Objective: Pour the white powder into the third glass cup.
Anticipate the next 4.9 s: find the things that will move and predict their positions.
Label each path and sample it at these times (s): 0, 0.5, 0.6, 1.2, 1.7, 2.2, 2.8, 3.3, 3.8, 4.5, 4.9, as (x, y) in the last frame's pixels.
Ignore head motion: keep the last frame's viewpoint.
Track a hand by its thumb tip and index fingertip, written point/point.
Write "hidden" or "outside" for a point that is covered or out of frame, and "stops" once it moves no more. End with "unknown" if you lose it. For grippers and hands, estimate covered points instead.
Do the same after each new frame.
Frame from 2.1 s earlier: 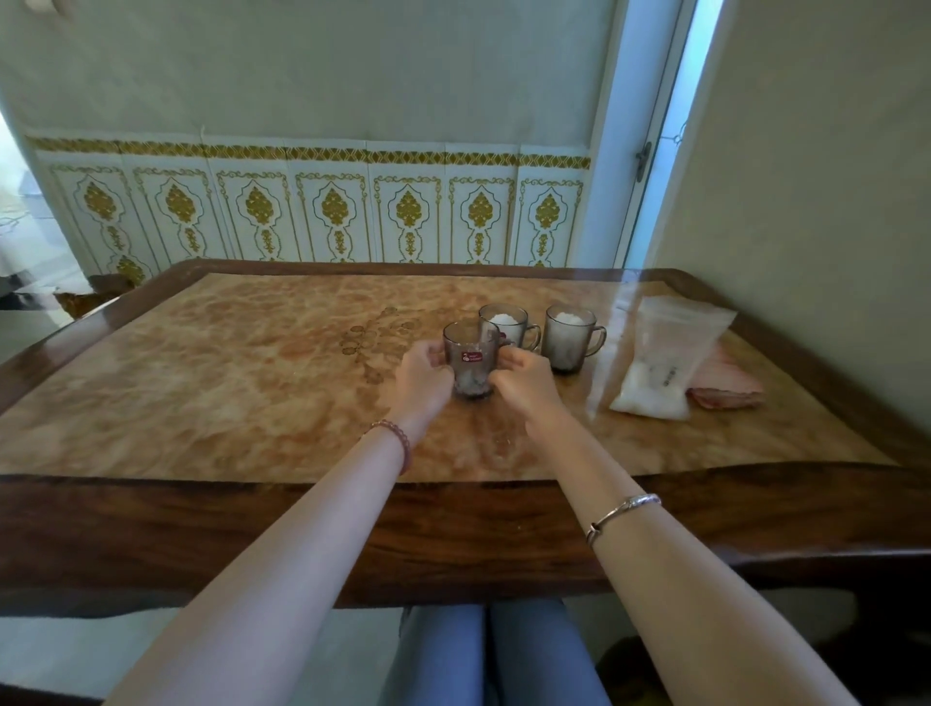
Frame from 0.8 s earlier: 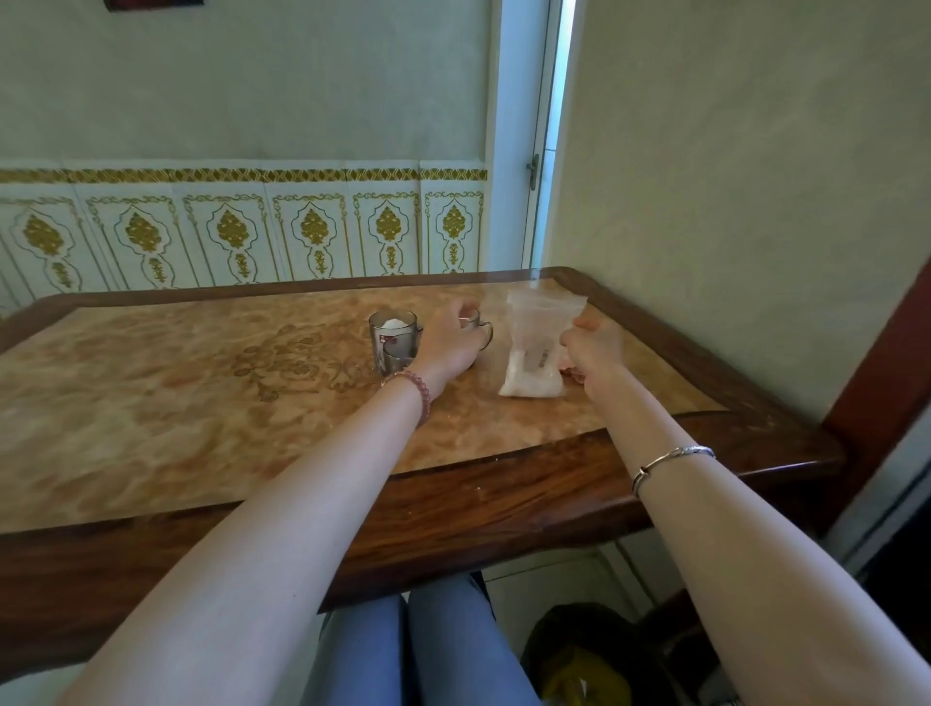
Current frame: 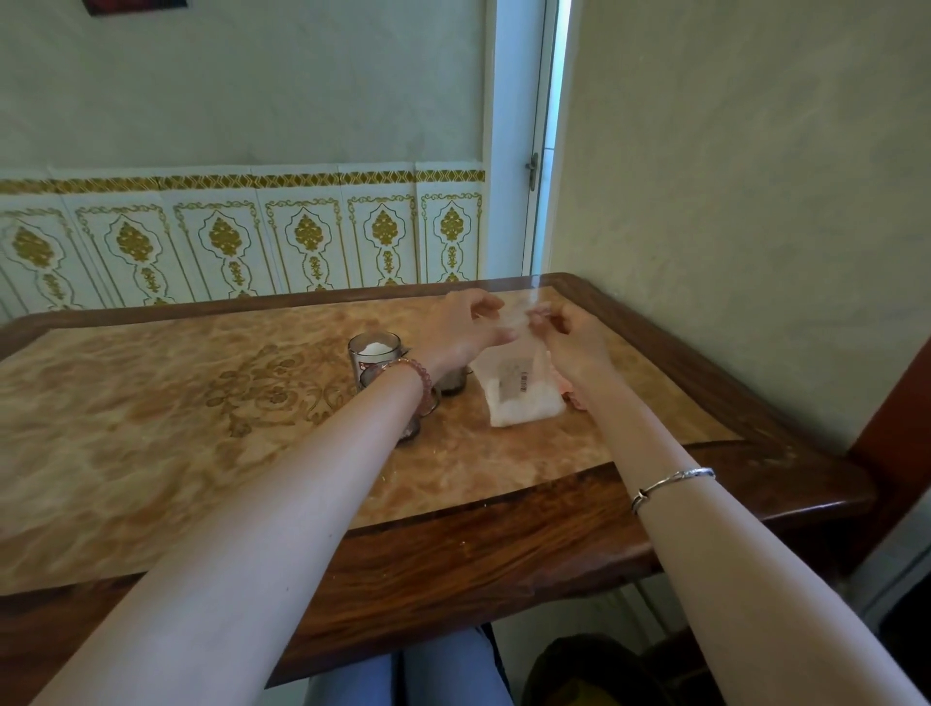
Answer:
translucent plastic powder bag: (521, 364) (479, 375) (474, 362) (454, 324) (429, 324) (420, 329) (413, 333) (409, 330) (409, 339) (404, 330) (409, 329)
left hand: (519, 332)/(502, 304) (489, 322)/(482, 321) (484, 314)/(477, 311) (425, 295)/(420, 294) (383, 334)/(383, 341) (371, 344)/(372, 348) (366, 349)/(368, 352) (370, 354)/(370, 354) stops
right hand: (536, 319)/(526, 316) (493, 332)/(499, 336) (469, 352)/(481, 357) (479, 353)/(491, 344) (474, 319)/(471, 317) (451, 302)/(453, 293) (464, 304)/(443, 292) (459, 297)/(451, 274) (432, 325)/(427, 302) (428, 316)/(435, 306) (441, 308)/(429, 312)

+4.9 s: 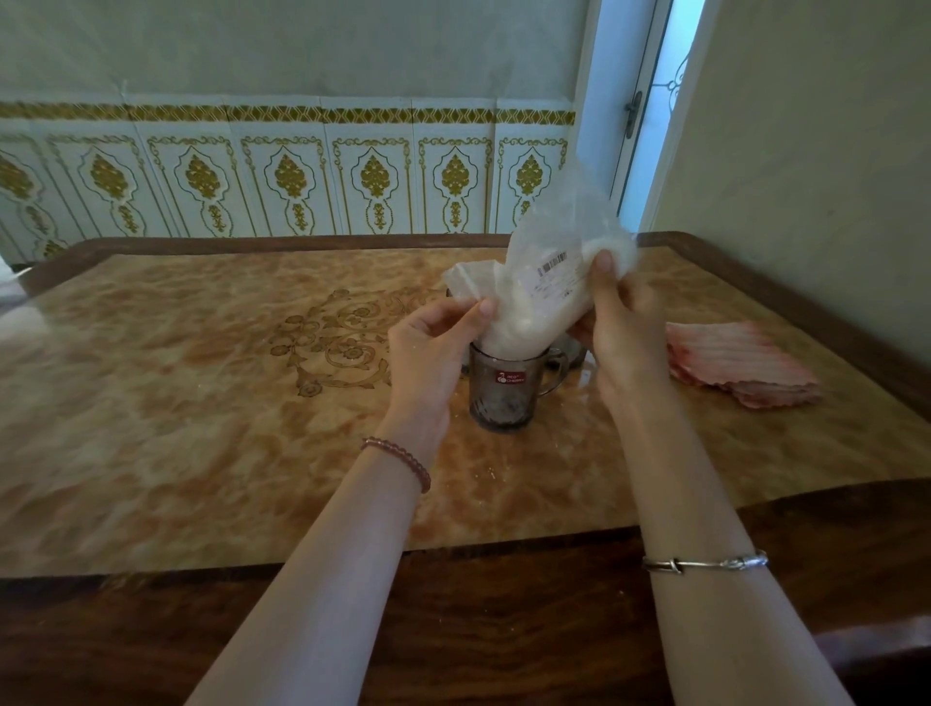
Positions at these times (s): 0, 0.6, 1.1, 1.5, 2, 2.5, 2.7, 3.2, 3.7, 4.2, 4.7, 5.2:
translucent plastic powder bag: (550, 274) (546, 256) (546, 254) (543, 255) (553, 250) (552, 243) (555, 246) (553, 246) (551, 237) stops
left hand: (492, 306)/(488, 308) (484, 299)/(479, 300) (489, 298)/(484, 303) (494, 301)/(487, 304) (493, 304)/(487, 301) (484, 298)/(479, 294) (495, 301)/(491, 302) (494, 300)/(489, 304) (482, 292)/(478, 290) (487, 294)/(483, 296) (477, 290)/(478, 295) (473, 288)/(474, 292)
right hand: (597, 247)/(576, 253) (572, 272)/(586, 236) (575, 259)/(569, 244) (567, 261)/(565, 247) (580, 257)/(580, 236) (583, 254)/(587, 229) (584, 254)/(585, 230) (582, 257)/(584, 237) (597, 247)/(597, 229) (604, 245)/(594, 221) (644, 232)/(629, 211) (645, 229)/(648, 207)

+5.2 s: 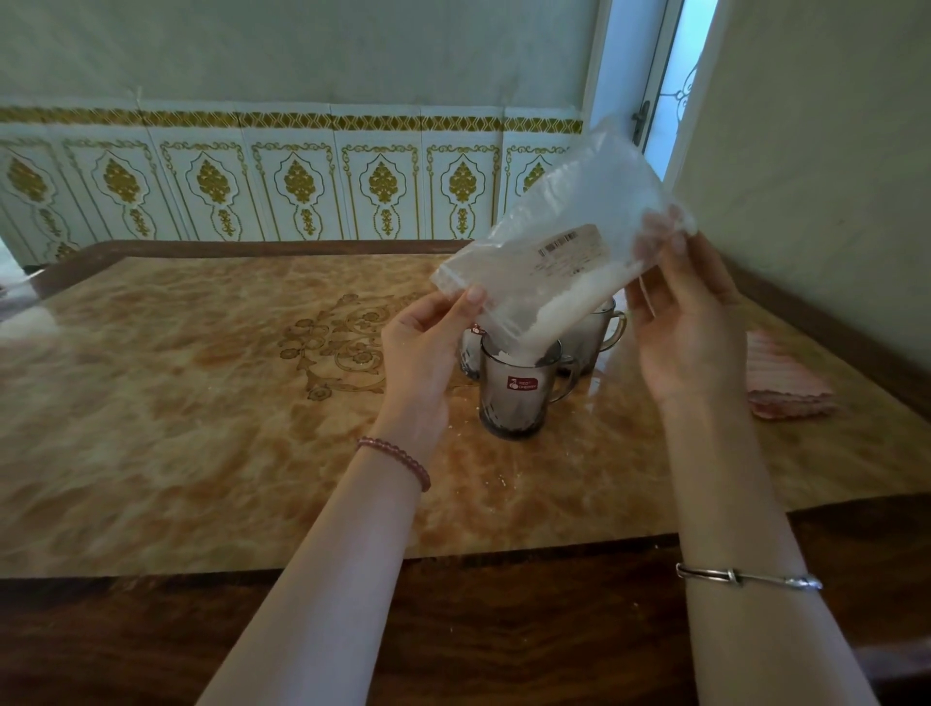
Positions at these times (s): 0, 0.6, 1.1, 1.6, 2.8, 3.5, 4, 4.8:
translucent plastic powder bag: (564, 245) (552, 262) (548, 228) (552, 238) (553, 222) (551, 216) (556, 219) (549, 221)
right hand: (660, 237)/(664, 215) (590, 286)/(584, 245) (577, 271)/(584, 257) (589, 266)/(587, 251) (586, 267)/(593, 241) (589, 267)/(591, 244) (588, 264)/(591, 243) (579, 266)/(579, 244)

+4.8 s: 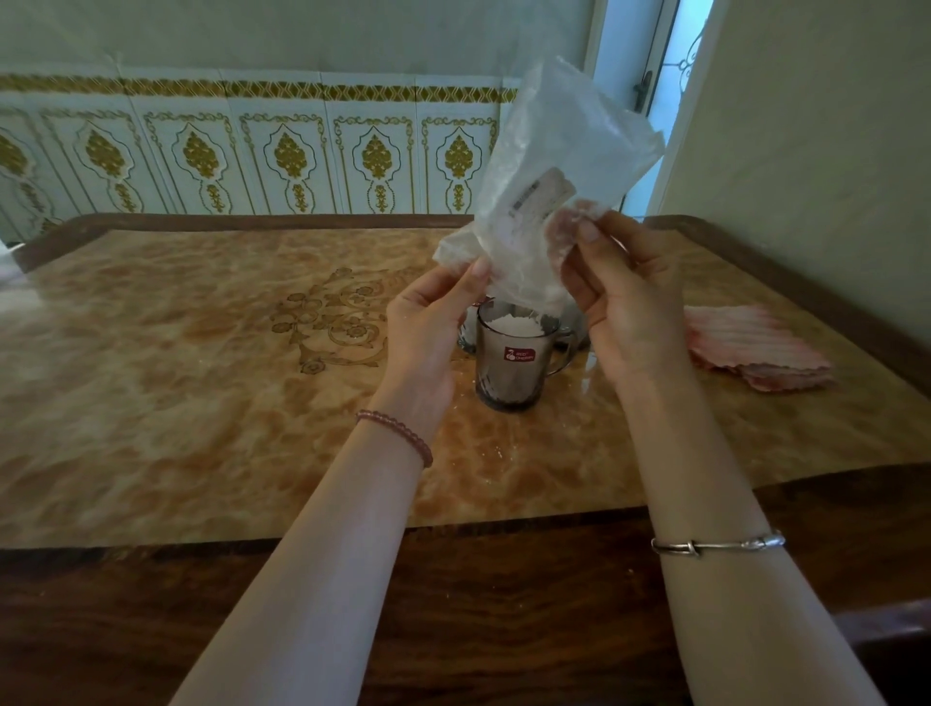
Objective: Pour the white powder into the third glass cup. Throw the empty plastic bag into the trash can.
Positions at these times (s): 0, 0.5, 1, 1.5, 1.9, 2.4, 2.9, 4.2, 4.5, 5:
translucent plastic powder bag: (548, 183) (547, 175) (504, 168) (538, 188) (526, 216) (543, 228) (611, 224) (636, 218) (655, 216) (682, 275)
left hand: (494, 266)/(495, 266) (474, 262)/(474, 257) (451, 261)/(446, 256) (480, 265)/(478, 261) (483, 275)/(479, 268) (533, 217)/(527, 223) (588, 190)/(533, 192) (598, 203)/(615, 213) (600, 205)/(637, 181) (679, 249)/(655, 231)
right hand: (579, 232)/(580, 209) (588, 223)/(591, 204) (563, 238)/(558, 233) (563, 244)/(563, 239) (574, 253)/(576, 241) (611, 266)/(595, 224) (693, 154)/(675, 158) (711, 217)/(695, 204) (739, 228)/(732, 200) (797, 194)/(743, 207)

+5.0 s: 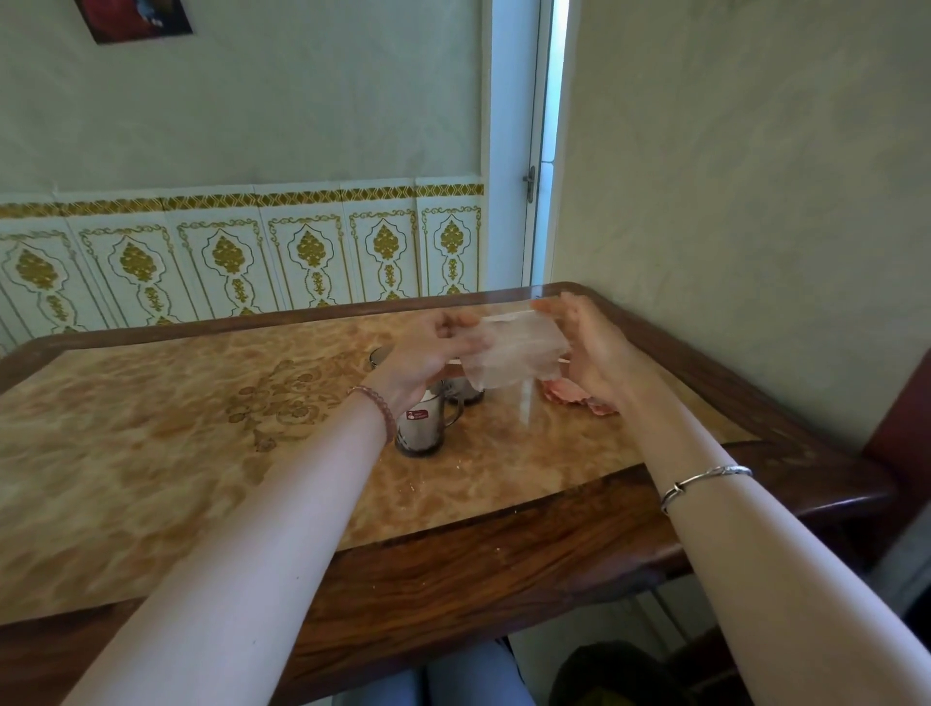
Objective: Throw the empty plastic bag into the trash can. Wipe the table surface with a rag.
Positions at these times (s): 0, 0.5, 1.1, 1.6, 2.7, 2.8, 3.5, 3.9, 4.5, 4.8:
translucent plastic powder bag: (512, 348) (507, 328) (554, 353) (608, 378) (717, 544) (702, 565) (607, 701) stops
left hand: (492, 339)/(480, 328) (504, 347)/(477, 323) (537, 359)/(536, 341) (600, 382)/(596, 371) (744, 547)/(769, 561) (743, 549)/(770, 565) (706, 474)/(731, 489) (555, 370)/(573, 374) (376, 400)/(377, 386) (368, 433)/(380, 404)
right hand: (553, 300)/(527, 309) (522, 346)/(526, 339) (583, 362)/(583, 344) (665, 395)/(645, 378) (786, 617)/(805, 618) (769, 616)/(779, 618) (755, 515)/(748, 503) (603, 407)/(600, 400) (448, 427)/(441, 422) (430, 420)/(427, 404)

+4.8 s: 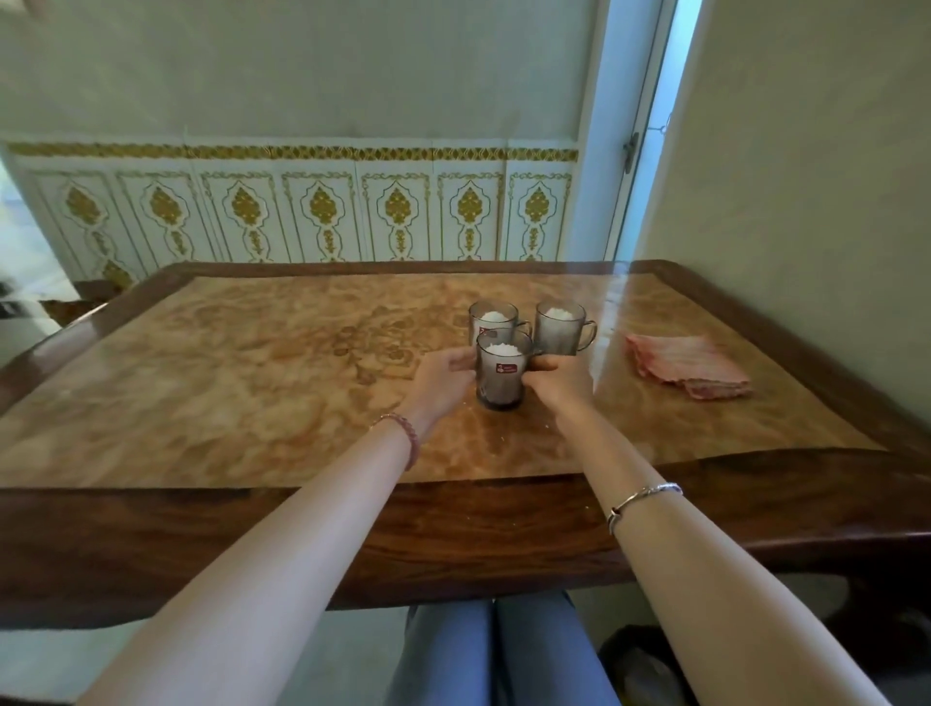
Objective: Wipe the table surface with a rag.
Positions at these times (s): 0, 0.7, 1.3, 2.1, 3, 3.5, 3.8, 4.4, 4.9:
smoky glass mug with red label: (502, 370) (422, 332) stops
pink striped rag: (688, 364) (688, 364) (688, 364) (678, 363) (670, 374) (609, 332) (537, 352) (435, 383) (503, 425)
left hand: (469, 380)/(480, 355) (389, 337)/(408, 312) (414, 339)/(404, 326) (629, 337)/(635, 328) (640, 366)/(643, 362) (571, 351)/(581, 345) (467, 363)/(476, 352) (389, 387)/(390, 367) (420, 396)/(426, 381)
right hand: (527, 377)/(524, 362) (448, 353)/(444, 332) (471, 364)/(459, 350) (695, 359)/(689, 346) (681, 356)/(705, 362) (628, 326)/(636, 313) (528, 359)/(546, 349) (441, 377)/(431, 376) (511, 414)/(511, 437)

